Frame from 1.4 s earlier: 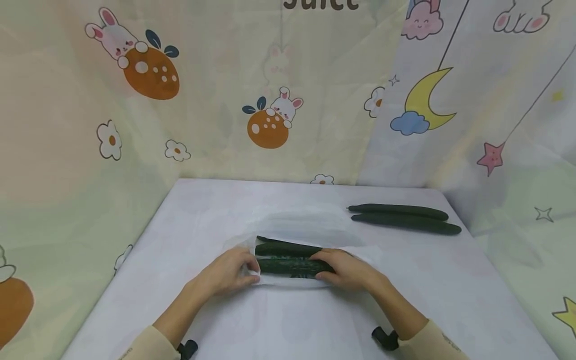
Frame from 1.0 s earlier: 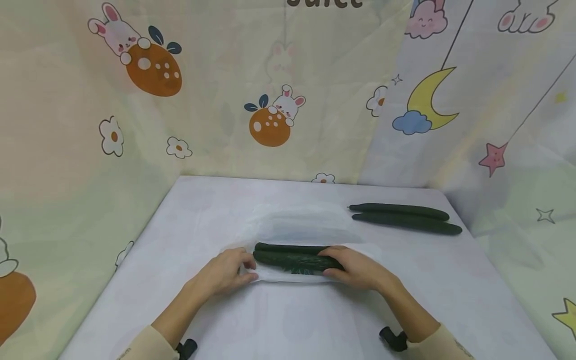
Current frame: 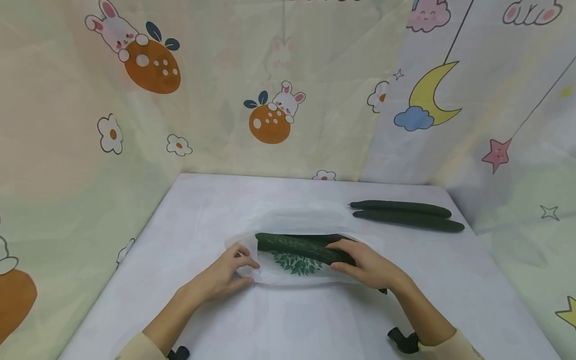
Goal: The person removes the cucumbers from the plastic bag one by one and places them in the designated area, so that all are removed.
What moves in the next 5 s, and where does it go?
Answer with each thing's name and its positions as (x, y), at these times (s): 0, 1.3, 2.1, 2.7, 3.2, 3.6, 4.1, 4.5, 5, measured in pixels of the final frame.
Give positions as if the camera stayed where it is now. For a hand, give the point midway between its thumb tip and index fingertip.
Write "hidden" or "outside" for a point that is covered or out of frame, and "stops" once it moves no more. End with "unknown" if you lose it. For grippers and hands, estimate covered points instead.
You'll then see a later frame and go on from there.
dark green cucumber: (323, 253) (332, 255) (345, 241) (360, 225) (372, 218) (377, 218) (381, 216) (386, 213) (395, 217)
right hand: (331, 259) (343, 260) (358, 247) (373, 233) (384, 226) (390, 225) (394, 221) (398, 220) (405, 222)

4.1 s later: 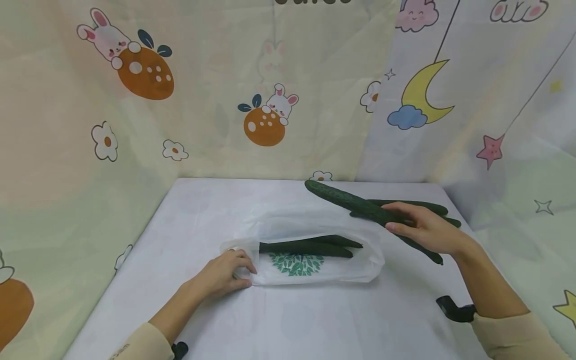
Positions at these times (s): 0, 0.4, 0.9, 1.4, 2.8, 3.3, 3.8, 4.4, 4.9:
dark green cucumber: (376, 215) (381, 212) (391, 216) (403, 221) (411, 226) (412, 227) (410, 229) (410, 236) (410, 236)
right hand: (389, 220) (393, 219) (401, 221) (413, 225) (421, 231) (419, 232) (418, 233) (409, 220) (390, 213)

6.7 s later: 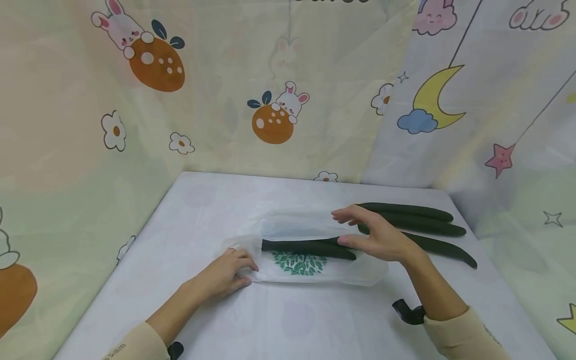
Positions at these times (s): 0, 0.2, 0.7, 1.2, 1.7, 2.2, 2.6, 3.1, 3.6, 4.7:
right hand: (339, 230) (335, 233) (321, 240) (313, 248) (304, 265) (306, 257) (313, 251) (316, 247) stops

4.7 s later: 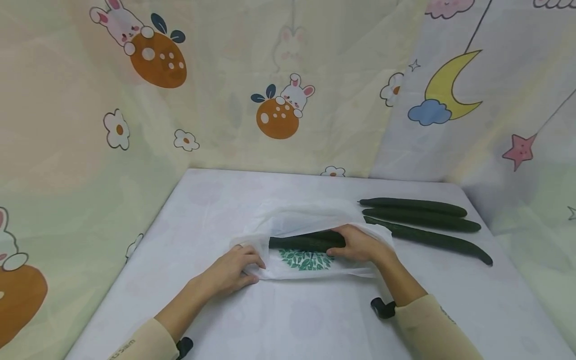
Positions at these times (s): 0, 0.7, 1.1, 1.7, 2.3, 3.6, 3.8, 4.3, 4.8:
dark green cucumber: (309, 244) (308, 244) (309, 245) (317, 249) (323, 254) (336, 241) (344, 239) (378, 226) (410, 226)
right hand: (326, 245) (327, 249) (327, 251) (326, 254) (327, 257) (354, 247) (362, 244) (395, 234) (426, 234)

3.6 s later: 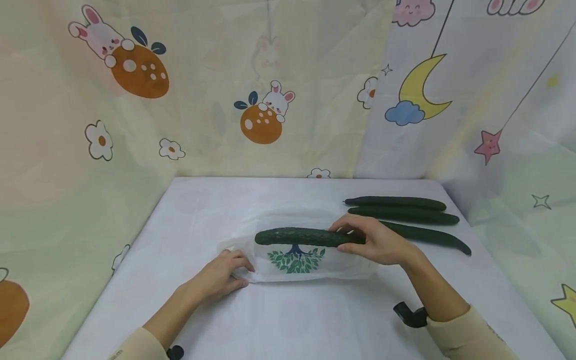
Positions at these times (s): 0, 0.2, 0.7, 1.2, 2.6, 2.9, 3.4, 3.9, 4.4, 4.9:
dark green cucumber: (317, 237) (323, 235) (351, 221) (381, 219) (414, 241) (413, 241) (411, 241) (397, 241) stops
right hand: (337, 244) (345, 240) (376, 229) (405, 228) (434, 251) (434, 251) (432, 250) (428, 239) (414, 229) (398, 227)

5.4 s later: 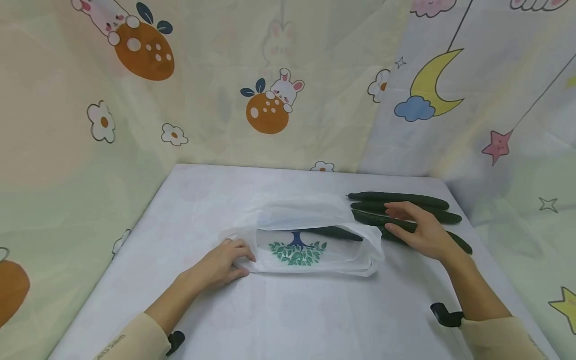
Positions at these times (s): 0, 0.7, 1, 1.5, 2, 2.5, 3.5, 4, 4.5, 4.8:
dark green cucumber: (323, 231) (323, 231) (323, 231) (323, 231) (323, 231) (323, 231) (311, 227) (307, 226) stops
right hand: (391, 219) (367, 216) (360, 217) (349, 220) (333, 225) (316, 241) (307, 235) (306, 230) stops

